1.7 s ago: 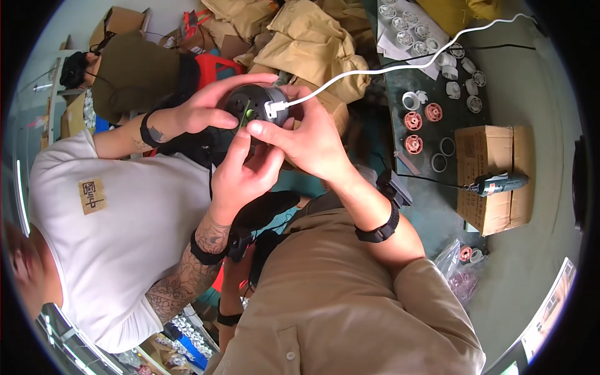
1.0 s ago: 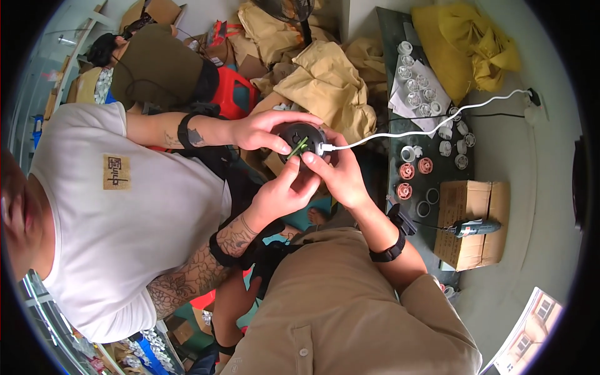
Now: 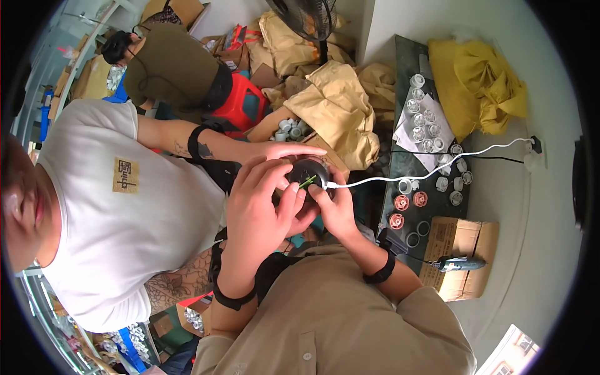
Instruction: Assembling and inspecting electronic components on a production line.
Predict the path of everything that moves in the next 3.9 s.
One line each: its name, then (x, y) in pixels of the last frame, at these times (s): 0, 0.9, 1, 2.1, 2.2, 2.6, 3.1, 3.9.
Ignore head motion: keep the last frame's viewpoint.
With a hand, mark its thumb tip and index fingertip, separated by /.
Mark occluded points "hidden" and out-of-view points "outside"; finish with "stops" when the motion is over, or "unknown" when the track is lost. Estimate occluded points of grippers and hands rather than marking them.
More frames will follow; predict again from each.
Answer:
round black device: (307, 180) (349, 185) (349, 185) (367, 214) (369, 217) (371, 200) (357, 187) (349, 174)
white charging cable: (431, 172) (460, 177) (461, 176) (451, 147) (450, 147) (455, 153) (444, 149) (443, 127)
left hand: (294, 185)/(289, 169) (328, 192)/(326, 168) (330, 192)/(328, 168) (356, 231)/(357, 184) (359, 233)/(360, 194) (373, 217)/(351, 168) (361, 203)/(341, 153) (347, 180)/(331, 138)
right hand: (314, 187)/(321, 168) (363, 189)/(369, 179) (366, 188)/(371, 179) (362, 250)/(370, 178) (362, 252)/(374, 179) (383, 222)/(369, 188) (380, 220)/(362, 195) (346, 213)/(346, 213)

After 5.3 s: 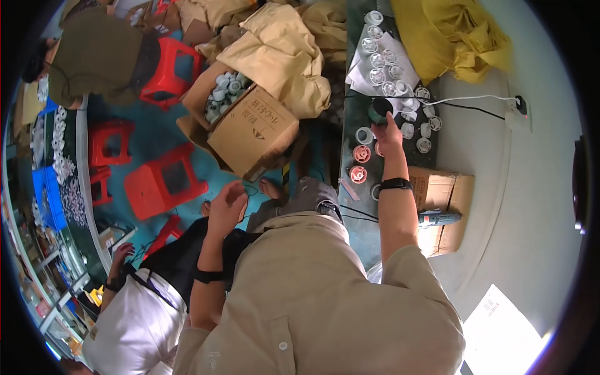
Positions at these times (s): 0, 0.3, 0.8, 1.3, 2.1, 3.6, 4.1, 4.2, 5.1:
black smartphone: hidden hidden hidden hidden hidden (135, 328) (133, 324) (133, 323) (124, 315)
left hand: (244, 198)/(240, 184) (235, 215)/(230, 201) (227, 232)/(222, 220) (244, 273)/(245, 269) (249, 300)/(250, 295) (129, 335)/(120, 318) (126, 326)/(125, 315) (126, 326)/(125, 315) (117, 319)/(115, 310)
right hand: (388, 113)/(382, 118) (391, 119)/(387, 121) (373, 123)/(374, 121) (318, 228)/(312, 225) (242, 257)/(242, 254) (141, 329)/(138, 322) (144, 333)/(133, 319) (142, 330)/(133, 318) (133, 318)/(126, 309)

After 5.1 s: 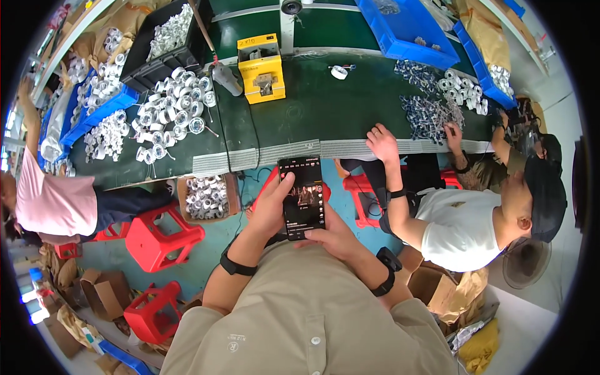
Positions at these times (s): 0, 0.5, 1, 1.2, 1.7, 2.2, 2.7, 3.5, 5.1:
black smartphone: (303, 198) (293, 199) (289, 204) (288, 205) (290, 203) (292, 201) (292, 200) (292, 199) (296, 197)
left hand: (288, 170)/(308, 169) (274, 169)/(293, 172) (270, 174)/(289, 177) (269, 175)/(290, 176) (271, 174)/(293, 175) (274, 181)/(290, 171) (273, 176)/(287, 172) (263, 170)/(292, 171) (274, 173)/(292, 173)
right hand: (309, 232)/(304, 196) (298, 239)/(293, 200) (296, 243)/(290, 203) (296, 244)/(290, 202) (299, 233)/(292, 206) (301, 225)/(295, 205) (300, 226)/(294, 204) (299, 227)/(292, 203) (315, 197)/(294, 202)

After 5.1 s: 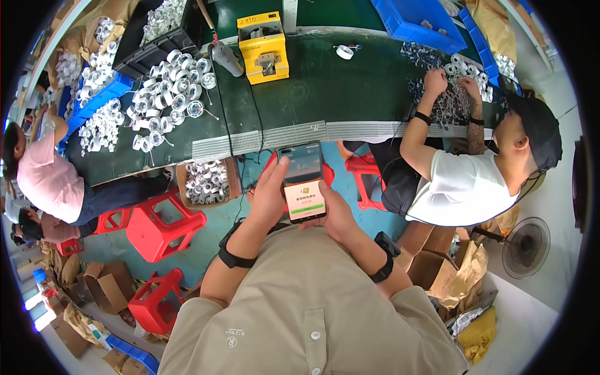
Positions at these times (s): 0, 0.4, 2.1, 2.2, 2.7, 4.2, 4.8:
black smartphone: (304, 182) (304, 182) (310, 191) (310, 190) (312, 189) (380, 61) hidden
right hand: (323, 182)/(301, 187) (325, 181)/(301, 186) (336, 177)/(294, 183) (338, 176)/(301, 177) (332, 177)/(308, 177) (415, 83)/(396, 77) unknown

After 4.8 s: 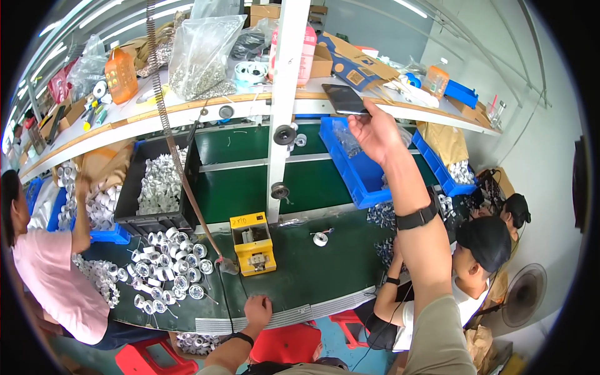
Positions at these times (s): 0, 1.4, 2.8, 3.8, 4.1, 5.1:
black smartphone: (346, 99) (284, 253) stops
red plastic stool: (286, 344) (288, 340) (295, 362) (280, 346) stops
black power cord: (229, 312) (229, 312) (229, 312) (229, 312) (229, 312) (234, 334)
left hand: (267, 300)/(267, 300) (263, 302)/(263, 301) (265, 298)/(265, 297) (260, 297)/(261, 295) (255, 292)/(257, 288) (249, 358)/(248, 356)
right hand: (365, 101)/(356, 104) (291, 359)/(292, 358) outside (298, 344)/(296, 340) (307, 332)/(307, 328) (256, 332)/(256, 331)

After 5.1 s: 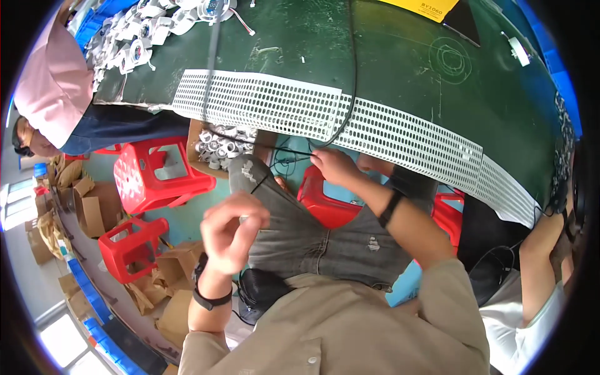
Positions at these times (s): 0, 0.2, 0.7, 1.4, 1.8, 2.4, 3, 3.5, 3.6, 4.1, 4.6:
black power cord: (272, 147) (263, 153) (386, 123) (464, 125) (451, 139) (453, 131) (429, 129) (444, 104) (444, 104) (311, 68) (324, 29)
left hand: (261, 218)/(263, 210) (304, 202)/(301, 178) (314, 203)/(335, 203) (450, 284)/(466, 161) (343, 212)/(339, 187) (333, 206)/(330, 191) (356, 103)/(349, 90) (340, 128)/(336, 110) (336, 157)/(331, 138) (311, 146)/(306, 139) (270, 50)/(267, 64)
right hand: (311, 160)/(313, 158) (342, 204)/(343, 202) (370, 208)/(374, 183) (341, 170)/(342, 165) (365, 194)/(362, 187) (348, 202)/(348, 195) (412, 177)/(402, 170) (401, 182)/(395, 172) (401, 182)/(395, 171) (397, 205)/(400, 188) (496, 51)/(514, 39)

